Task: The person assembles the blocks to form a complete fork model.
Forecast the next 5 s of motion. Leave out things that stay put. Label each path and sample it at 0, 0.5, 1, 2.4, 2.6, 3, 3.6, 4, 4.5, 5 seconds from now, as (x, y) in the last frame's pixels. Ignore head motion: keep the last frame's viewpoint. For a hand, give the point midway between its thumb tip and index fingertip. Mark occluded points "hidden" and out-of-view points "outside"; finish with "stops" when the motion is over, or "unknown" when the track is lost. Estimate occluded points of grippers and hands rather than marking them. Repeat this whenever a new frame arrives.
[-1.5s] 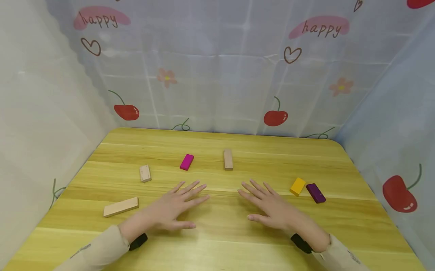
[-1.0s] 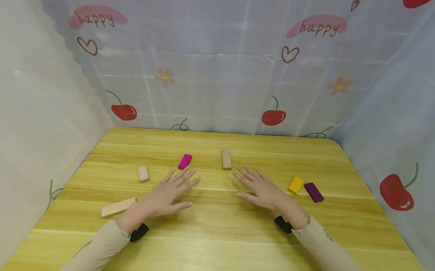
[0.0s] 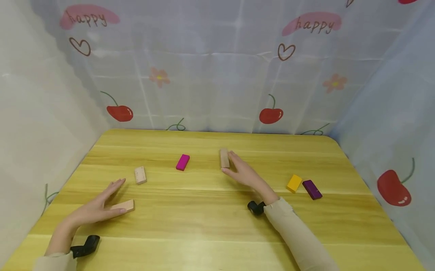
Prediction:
long wooden block: (224, 158) (224, 158) (224, 158) (223, 154) (224, 153) (226, 153) (227, 173) (226, 185) (224, 189) (224, 192)
right hand: (227, 160) (226, 160) (226, 160) (231, 158) (232, 157) (237, 156) (238, 164) (231, 171) (226, 175) (223, 181)

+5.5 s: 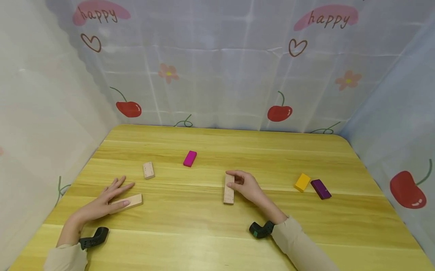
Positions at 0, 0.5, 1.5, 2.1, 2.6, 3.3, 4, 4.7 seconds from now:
long wooden block: (126, 203) (126, 203) (126, 203) (126, 203) (126, 203) (125, 202) (125, 193) (180, 164)
right hand: (229, 178) (229, 180) (227, 180) (229, 185) (230, 188) (230, 190) unknown

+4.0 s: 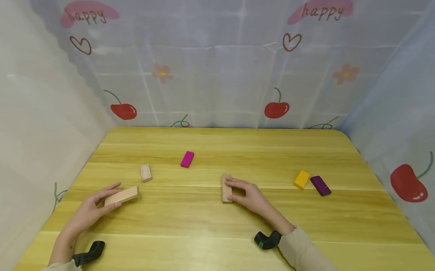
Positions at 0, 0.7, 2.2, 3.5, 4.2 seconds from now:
long wooden block: (122, 196) (177, 166) (224, 169) stops
left hand: (124, 198) (177, 167) (225, 169) (220, 171) (219, 171)

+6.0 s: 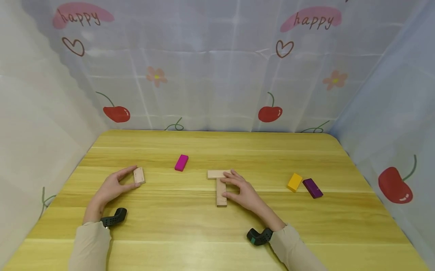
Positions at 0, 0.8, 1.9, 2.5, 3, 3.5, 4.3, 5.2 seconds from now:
short wooden block: (139, 175) (157, 175) (211, 208) (216, 216) (218, 217) (222, 217) hidden (222, 217)
left hand: (140, 175) (158, 175) (213, 208) (218, 215) (218, 216) (222, 216) unknown

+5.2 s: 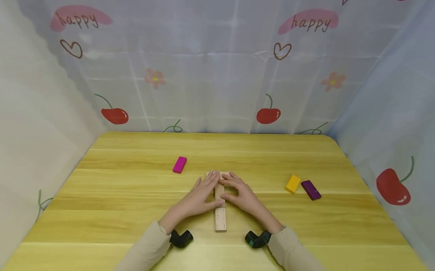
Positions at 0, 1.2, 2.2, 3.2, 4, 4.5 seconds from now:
yellow block: (293, 184) (292, 183) (284, 174) (234, 163) (230, 162) (230, 163)

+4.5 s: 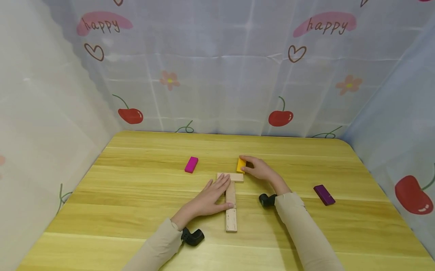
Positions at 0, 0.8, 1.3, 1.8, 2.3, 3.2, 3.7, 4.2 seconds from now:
dark purple block: (324, 195) (324, 195) (324, 195) (324, 195) (324, 195) (322, 194) (317, 187) (294, 168)
right hand: (242, 162) (243, 162) (281, 166) (323, 181) (328, 192) (323, 193) (319, 185) (296, 168)

